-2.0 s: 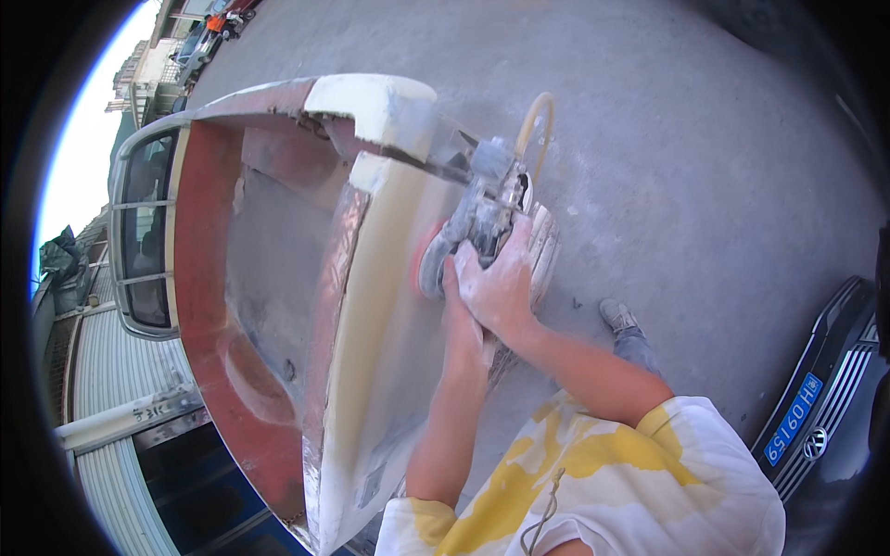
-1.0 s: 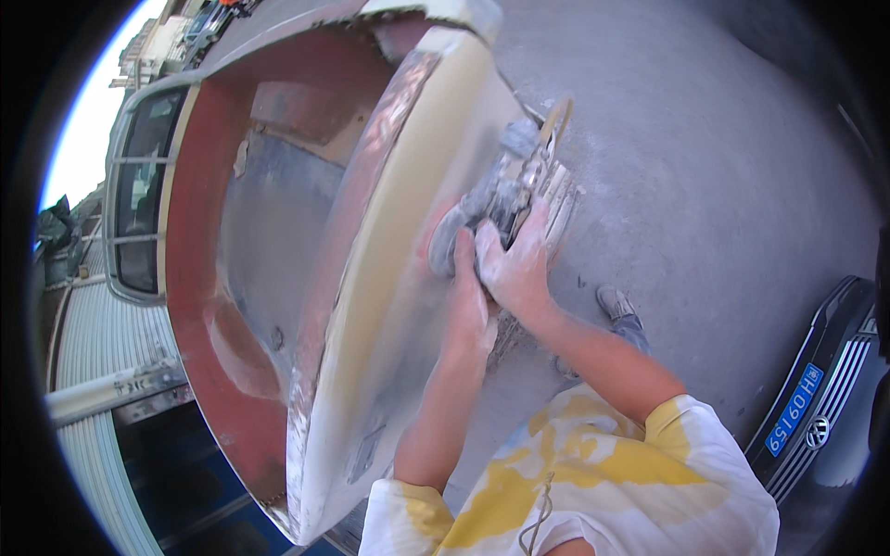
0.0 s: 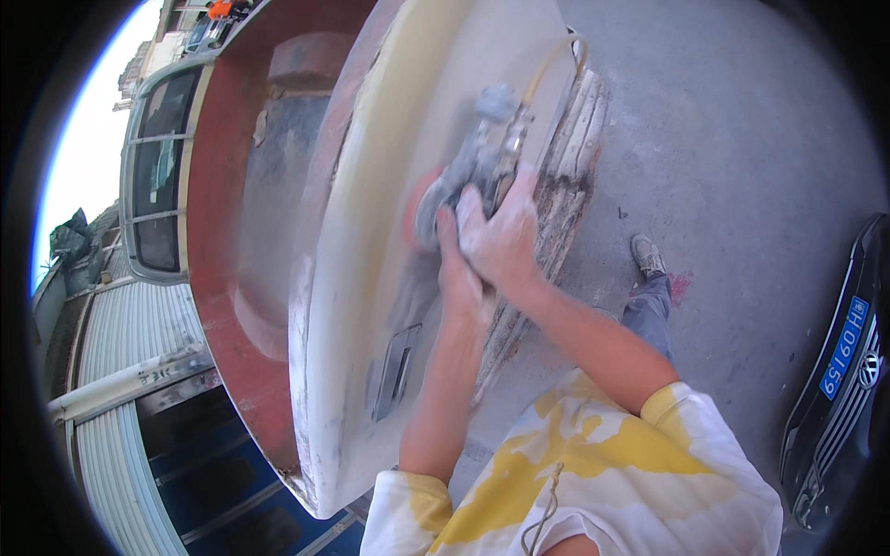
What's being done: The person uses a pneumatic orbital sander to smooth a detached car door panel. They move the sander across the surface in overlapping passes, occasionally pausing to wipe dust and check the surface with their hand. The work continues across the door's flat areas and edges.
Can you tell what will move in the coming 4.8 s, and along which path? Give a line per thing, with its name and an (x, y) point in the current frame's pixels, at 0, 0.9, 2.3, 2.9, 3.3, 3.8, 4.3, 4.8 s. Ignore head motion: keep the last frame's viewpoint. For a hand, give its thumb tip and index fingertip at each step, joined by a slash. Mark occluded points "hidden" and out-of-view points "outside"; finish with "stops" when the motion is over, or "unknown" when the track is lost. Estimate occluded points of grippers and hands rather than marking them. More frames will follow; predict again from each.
pneumatic orbital sander with red pad: (466, 178) (458, 229) (476, 159) (476, 158) (488, 122) (499, 115) (476, 149) (506, 173)
tan air hose: (553, 56) (538, 104) (560, 45) (550, 52) (571, 26) (579, 21) (559, 42) (568, 87)
left hand: (437, 213)/(471, 195) (427, 270)/(460, 249) (446, 204)/(474, 186) (442, 192)/(475, 186) (456, 160)/(486, 153) (469, 154)/(493, 152) (446, 195)/(469, 183) (481, 202)/(502, 205)
right hand: (466, 193)/(508, 170) (452, 258)/(492, 226) (478, 189)/(514, 164) (477, 181)/(512, 159) (487, 140)/(528, 128) (499, 127)/(537, 119) (473, 175)/(519, 149) (508, 189)/(541, 169)

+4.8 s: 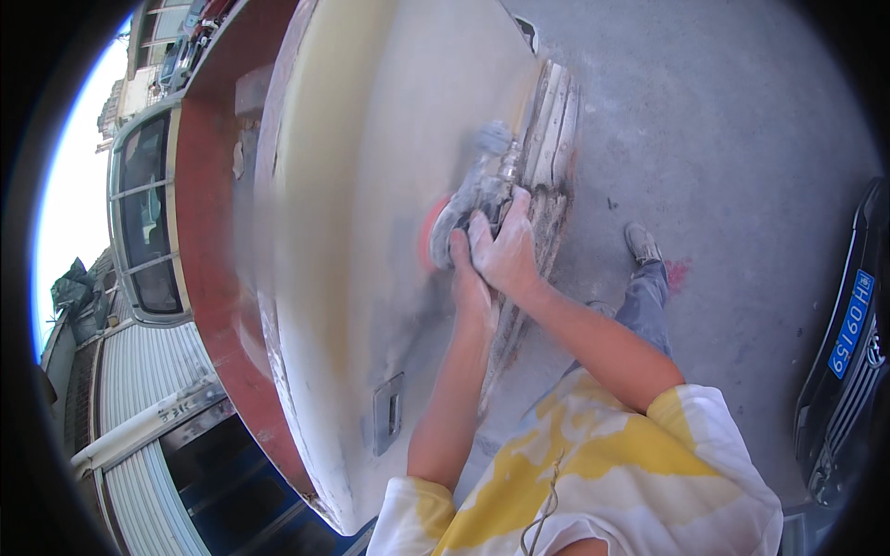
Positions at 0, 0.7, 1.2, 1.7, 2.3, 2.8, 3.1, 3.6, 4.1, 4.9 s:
pneumatic orbital sander with red pad: (473, 199) (470, 242) (463, 110) (469, 106) (543, 26) (757, 158) (846, 181) (811, 226) (725, 265) (686, 265)
tan air hose: (528, 95) (528, 134) (528, 28) (527, 22) (659, 98) (711, 146) (730, 167) (707, 206) (650, 193) (635, 200)
left hand: (449, 236)/(476, 227) (452, 272)/(473, 263) (440, 148)/(471, 155) (429, 140)/(462, 144) (542, 76)/(567, 106) (546, 342)/(548, 347) (594, 283)/(583, 273) (432, 282)/(414, 227) (485, 72)/(474, 11) (449, 255)/(461, 221)
right hand: (475, 219)/(509, 190) (474, 254)/(505, 228) (466, 112)/(506, 104) (465, 118)/(507, 107) (546, 14)/(547, 19) (757, 148)/(751, 149) (859, 183)/(852, 176) (821, 226)/(819, 210) (739, 261)/(733, 249) (698, 262)/(695, 255)

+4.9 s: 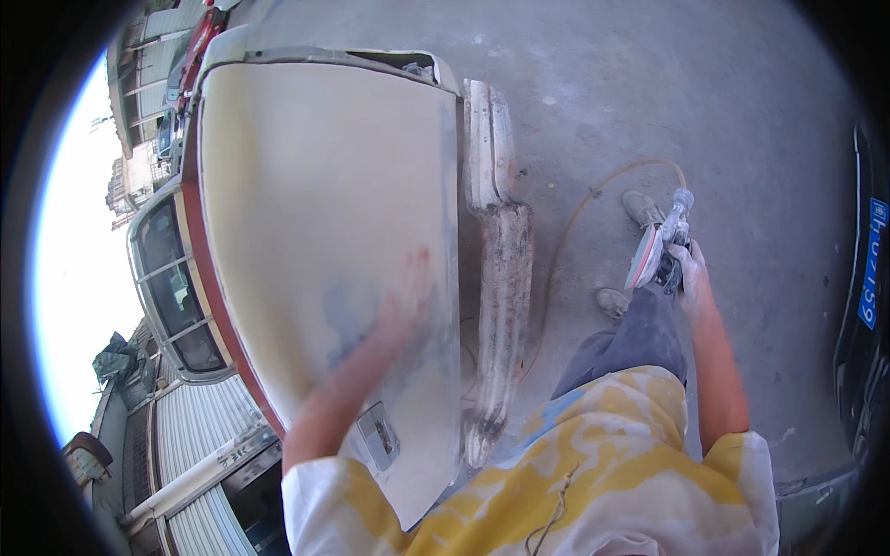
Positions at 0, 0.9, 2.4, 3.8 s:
pneumatic orbital sander with red pad: (662, 250) (662, 260) (433, 321) (391, 287)
tan air hose: (591, 195) (593, 228) (494, 223) (431, 127)
left hand: (419, 291)/(421, 259) (434, 350)/(442, 323) (431, 430)/(414, 411) (390, 316)/(398, 289)
right hand: (673, 245)/(672, 235) (672, 253)/(672, 244) (440, 326)/(460, 305) (391, 295)/(417, 250)

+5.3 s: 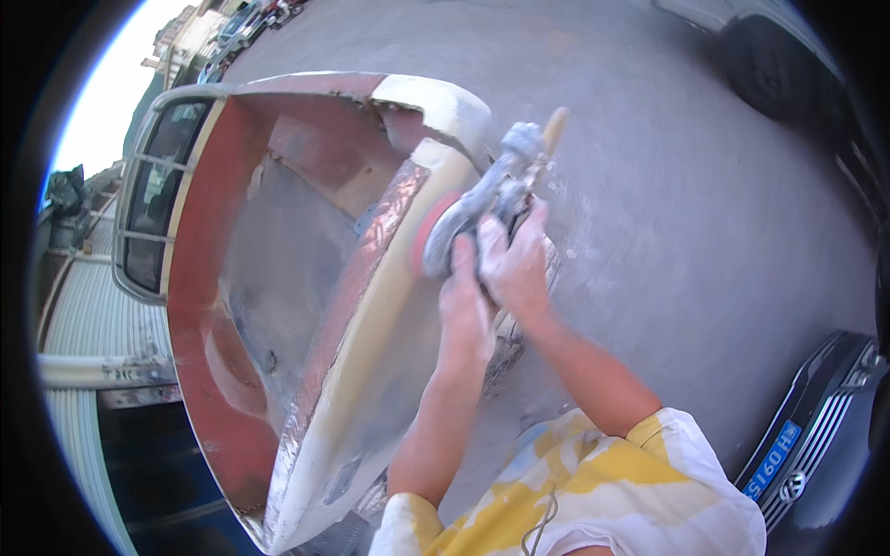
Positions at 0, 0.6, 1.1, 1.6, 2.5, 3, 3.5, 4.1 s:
pneumatic orbital sander with red pad: (480, 206) (493, 184) (489, 137) (507, 179) (507, 208) (446, 146) (490, 158) (480, 244)
tan air hose: (556, 125) (570, 108) (533, 36) (525, 69) (531, 103) (455, 10) (523, 61) (541, 137)
left hand: (458, 244)/(481, 237) (470, 210)/(495, 208) (474, 184)/(524, 161) (493, 220)/(532, 196) (494, 235)/(519, 232) (446, 213)/(491, 174) (476, 206)/(512, 193) (457, 273)/(478, 259)
right hand: (484, 224)/(522, 197) (502, 184)/(534, 169) (489, 154)/(532, 132) (512, 196)/(543, 174) (516, 210)/(541, 187) (454, 173)/(486, 125) (501, 163)/(529, 140) (490, 270)/(514, 229)

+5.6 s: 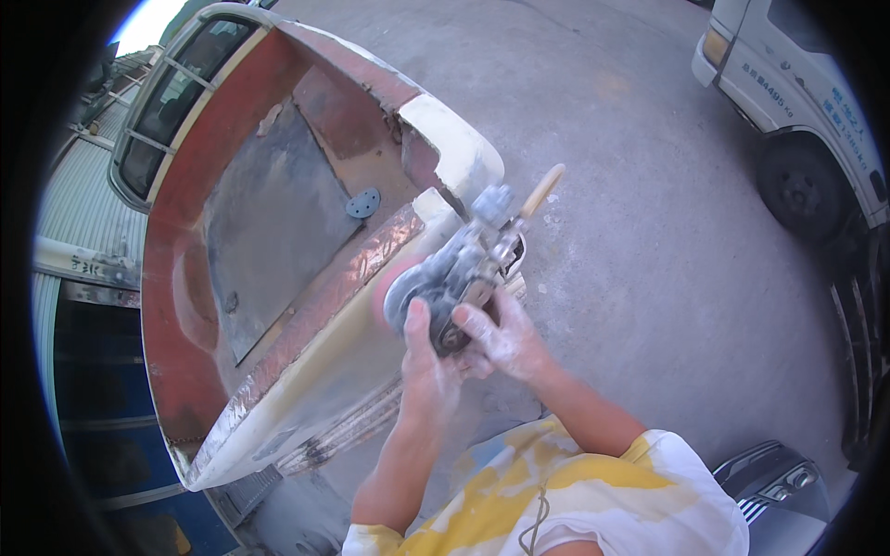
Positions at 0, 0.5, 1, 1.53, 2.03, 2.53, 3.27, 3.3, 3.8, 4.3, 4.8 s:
pneumatic orbital sander with red pad: (448, 278) (423, 308) (427, 295) (372, 329) (387, 317) (393, 307) (412, 280) (389, 305) (418, 271) (413, 290) (472, 246)
tan air hose: (545, 185) (529, 239) (527, 254) (505, 266) (497, 303) hidden hidden hidden hidden hidden hidden
left hand: (412, 291)/(477, 298) (394, 335)/(431, 334) (398, 322)/(448, 328) (351, 351)/(398, 331) (366, 339)/(415, 328) (378, 363)/(417, 349) (442, 396)/(443, 381) (453, 393)/(451, 373) (470, 385)/(469, 363) (409, 398)/(416, 391) (371, 423)/(377, 424)
right hand: (461, 308)/(461, 282) (431, 344)/(430, 320) (442, 327)/(450, 306) (391, 387)/(356, 367) (401, 373)/(383, 327) (402, 323)/(398, 292) (420, 288)/(443, 252) (394, 321)/(408, 287) (425, 295)/(429, 267) (414, 314)/(414, 297) (457, 267)/(479, 248)

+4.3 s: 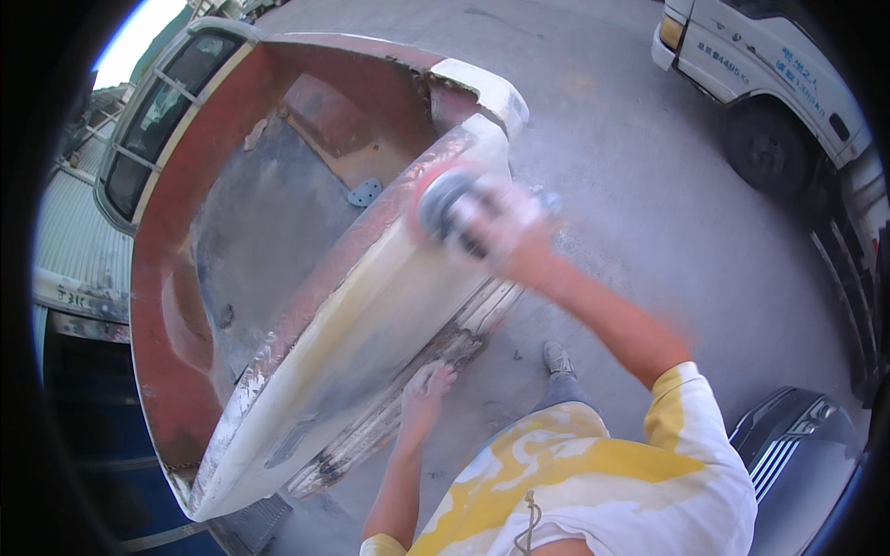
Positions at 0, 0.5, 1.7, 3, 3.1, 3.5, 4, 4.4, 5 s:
pneumatic orbital sander with red pad: (459, 208) (506, 168) (509, 157) (725, 216) (784, 224) hidden hidden hidden (821, 85)
tan air hose: hidden hidden hidden (728, 266) (741, 329) (683, 363) (681, 260) (749, 317) (685, 425)
left hand: (440, 366)/(445, 362) (395, 413)/(401, 416) (388, 414)/(389, 412) (527, 374)/(514, 371) (561, 371)/(539, 357) (643, 426)/(633, 403) (581, 365)/(546, 354) (672, 344)/(653, 340) (673, 508)/(679, 505)
right hand: (458, 237)/(462, 211) (492, 192)/(514, 167) (504, 165)/(530, 139) (732, 207)/(743, 203) (791, 215)/(799, 213) (859, 273)/(860, 272) (814, 239)/(812, 234) (827, 221)/(822, 216) (783, 98)/(774, 96)

